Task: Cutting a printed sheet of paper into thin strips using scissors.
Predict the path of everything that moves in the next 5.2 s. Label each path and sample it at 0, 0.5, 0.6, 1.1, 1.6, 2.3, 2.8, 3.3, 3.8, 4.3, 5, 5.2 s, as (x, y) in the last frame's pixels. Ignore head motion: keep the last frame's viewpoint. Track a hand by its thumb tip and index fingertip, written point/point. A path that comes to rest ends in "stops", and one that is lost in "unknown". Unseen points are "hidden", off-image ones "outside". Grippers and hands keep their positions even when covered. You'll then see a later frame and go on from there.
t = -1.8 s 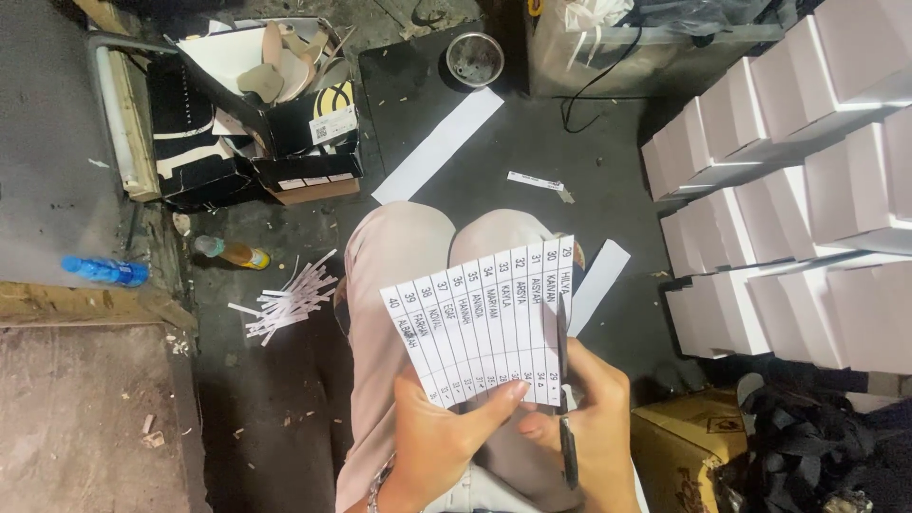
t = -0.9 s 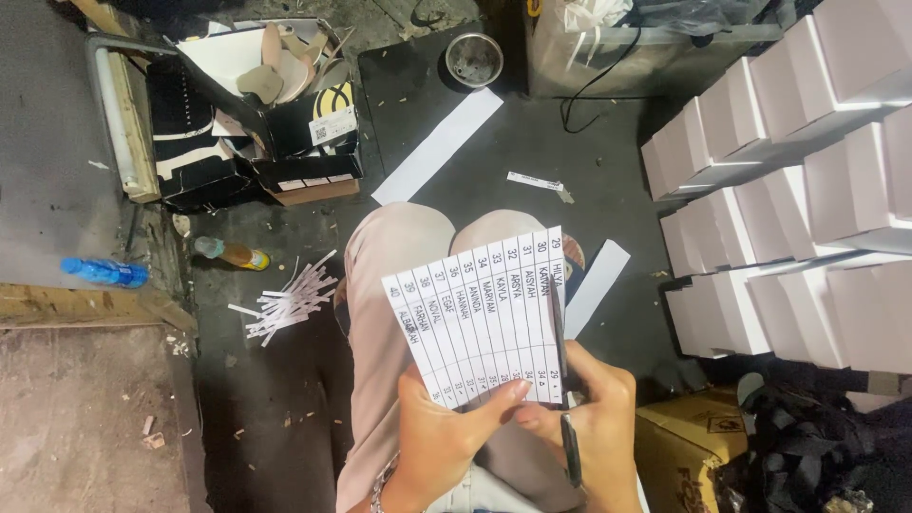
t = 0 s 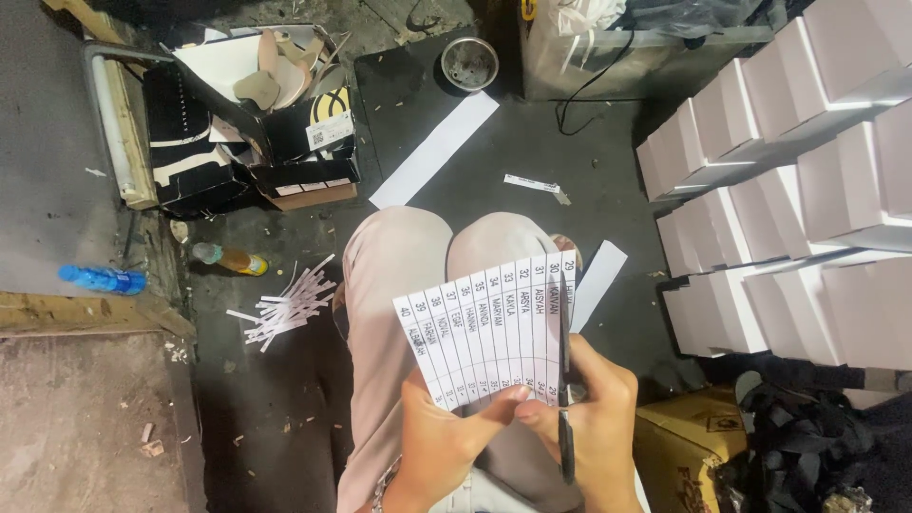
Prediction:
printed name list sheet: (489, 329) (485, 326) (482, 325) (492, 330) (495, 322) (490, 315) (477, 277) (478, 278) (478, 278) (478, 278) (482, 298) (500, 326)
black scissors: (564, 385) (560, 381) (559, 381) (567, 377) (566, 371) (566, 359) (593, 347) (532, 426) (448, 433) (447, 429) (548, 304) (596, 322)
thin printed paper strip: hidden hidden hidden hidden hidden (569, 279) (614, 259) (507, 355) (368, 390) (248, 320) hidden hidden
left hand: (525, 388)/(511, 353) (523, 385)/(510, 353) (525, 385)/(511, 349) (529, 383)/(516, 353) (529, 377)/(517, 343) (525, 374)/(518, 348) (492, 317)/(482, 294) (487, 401)/(494, 375) (383, 390)/(376, 385) (278, 341)/(287, 345) (466, 290)/(450, 268) (490, 353)/(479, 318)
right hand: (520, 411)/(534, 360) (515, 401)/(532, 361) (517, 405)/(531, 355) (525, 388)/(539, 354) (523, 384)/(559, 338) (517, 362)/(552, 352) (569, 349)/(565, 352) (530, 482)/(512, 445) (434, 470)/(429, 453) (431, 458)/(431, 448) (527, 309)/(536, 297) (557, 330)/(588, 339)

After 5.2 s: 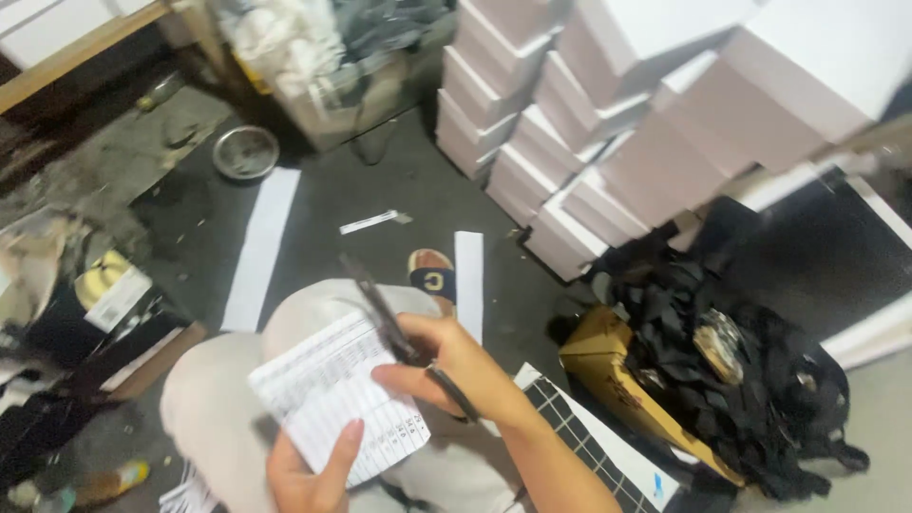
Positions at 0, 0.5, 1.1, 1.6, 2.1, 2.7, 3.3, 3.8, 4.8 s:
printed name list sheet: (339, 396) (346, 392) (270, 389) (286, 401) (275, 397) (278, 392) (280, 391) (282, 387) (315, 380)
black scissors: (405, 345) (429, 353) (466, 400) (443, 433) (439, 430) stops
left hand: (356, 420)/(335, 392) (398, 411)/(362, 376) (347, 395)/(299, 376) (352, 411)/(320, 401) (346, 412)/(315, 399) (347, 410)/(325, 405) (346, 408)/(328, 405) (342, 405)/(324, 400) (367, 408)/(350, 404)
right hand: (377, 373)/(404, 364) (400, 367)/(401, 352) (426, 432)/(428, 378) (400, 475)/(411, 421) (403, 472)/(415, 425) (409, 481)/(413, 427) (411, 478)/(418, 430) (408, 470)/(428, 438) (412, 477)/(434, 433)

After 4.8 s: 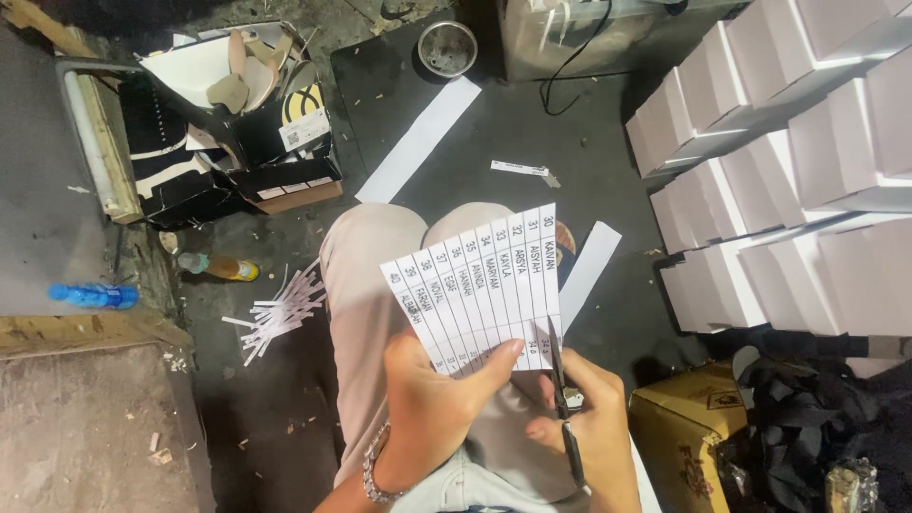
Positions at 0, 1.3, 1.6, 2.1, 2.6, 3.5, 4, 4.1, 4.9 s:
printed name list sheet: (480, 291) (491, 301) (493, 300) (505, 307) (504, 304) (512, 310) (511, 309) (516, 316) (512, 307)
black scissors: (561, 399) (567, 391) (566, 386) (572, 384) (572, 381) (576, 377) (575, 375) (581, 372) (571, 360)
left hand: (516, 344)/(501, 331) (527, 352)/(515, 342) (526, 352)/(511, 334) (533, 357)/(518, 341) (534, 355)/(519, 336) (537, 360)/(520, 347) (536, 357)/(522, 342) (538, 357)/(525, 342) (541, 355)/(520, 359)
right hand: (531, 431)/(545, 401) (534, 424)/(557, 397) (531, 414)/(548, 392) (538, 411)/(536, 355) (532, 397)/(541, 360) (537, 390)/(552, 367) (537, 395)/(548, 356) (540, 393)/(554, 357) (531, 372)/(576, 374)

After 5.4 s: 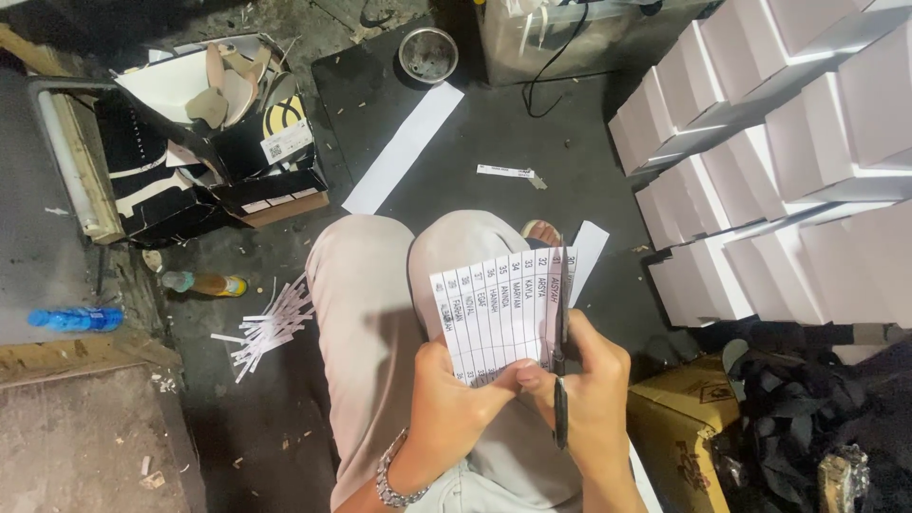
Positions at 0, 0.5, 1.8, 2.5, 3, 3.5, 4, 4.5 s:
printed name list sheet: (497, 316) (498, 310) (451, 271) (451, 271) (451, 271) (481, 355) (389, 322) (405, 318)
black scissors: (560, 358) (562, 350) (526, 389) (453, 410) (567, 294) (560, 334) (548, 398) (528, 416)
thin printed paper strip: hidden (568, 291) (487, 327) (249, 323) hidden hidden hidden hidden
left hand: (532, 364)/(516, 348) (526, 361)/(518, 343) (459, 351)/(467, 333) (240, 327)/(243, 328) (366, 335)/(365, 316) (462, 376)/(436, 327) (458, 369)/(444, 340) (467, 362)/(449, 337)
right hand: (527, 375)/(549, 359) (522, 361)/(568, 277) (504, 424)/(511, 390) (439, 454)/(433, 371) (522, 296)/(535, 286) (509, 358)/(505, 323) (507, 409)/(509, 362) (486, 447)/(496, 389)

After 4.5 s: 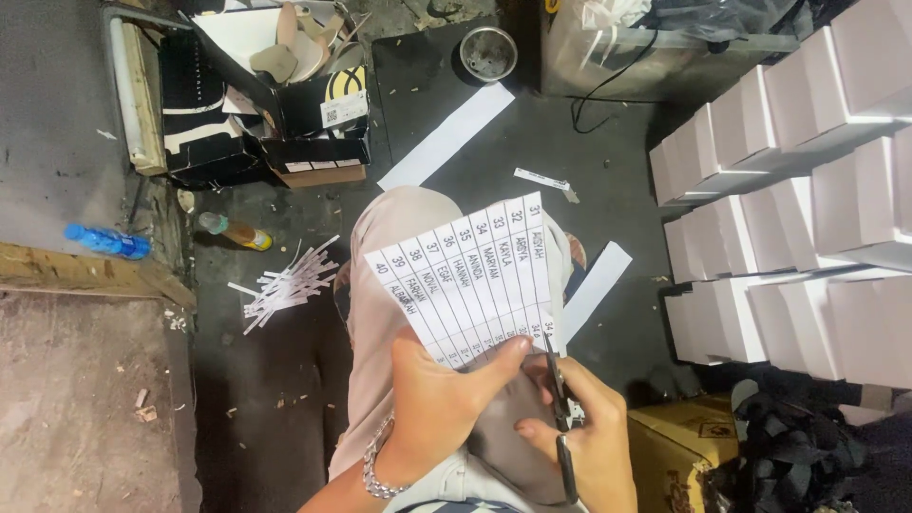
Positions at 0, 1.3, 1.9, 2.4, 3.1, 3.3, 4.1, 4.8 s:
printed name list sheet: (469, 285) (459, 267) (474, 282) (475, 280) (493, 297) (491, 292) (500, 301) (510, 305)
black scissors: (560, 405) (557, 398) (555, 400) (557, 394) (561, 392) (561, 388) (565, 382) (573, 378)
left hand: (522, 337)/(507, 311) (506, 316)/(504, 298) (514, 326)/(514, 304) (514, 323)/(514, 307) (529, 338)/(528, 317) (528, 337)/(526, 315) (537, 346)/(538, 325) (521, 291)/(525, 292)
right hand: (519, 424)/(528, 375) (512, 418)/(534, 398) (515, 423)/(549, 409) (514, 418)/(555, 412) (523, 413)/(554, 408) (522, 412)/(553, 407) (523, 397)/(534, 366) (531, 395)/(538, 360)

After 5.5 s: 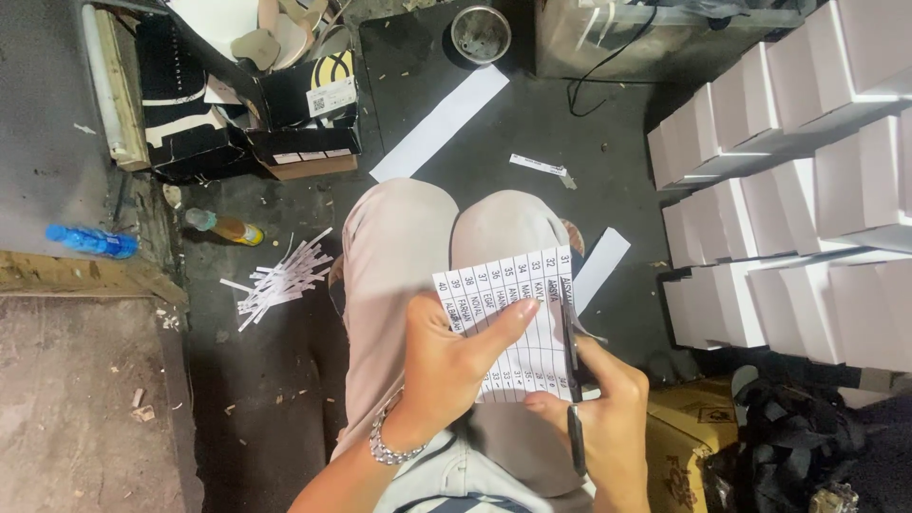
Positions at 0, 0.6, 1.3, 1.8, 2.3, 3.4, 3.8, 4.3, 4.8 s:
printed name list sheet: (513, 322) (511, 319) (518, 326) (515, 321) (513, 316) (506, 319) (500, 289) (495, 284) (495, 284)
black scissors: (573, 376) (572, 375) (576, 374) (571, 372) (572, 371) (574, 357) (591, 353) (562, 386) (587, 353)
thin printed paper strip: hidden hidden hidden hidden hidden (570, 288) (576, 277) (535, 316) (257, 269)
left hand: (532, 302)/(527, 328) (531, 300)/(524, 329) (539, 309)/(525, 341) (541, 306)/(522, 340) (540, 309)/(539, 328) (529, 303)/(525, 322) (520, 269)/(447, 217) (525, 328)/(531, 338) (255, 274)/(256, 274)
right hand: (526, 400)/(545, 342) (527, 397)/(543, 367) (534, 396)/(546, 352) (531, 394)/(586, 324) (528, 387)/(561, 321) (533, 385)/(561, 351) (592, 379)/(565, 350) (542, 423)/(539, 387) (579, 384)/(567, 317)

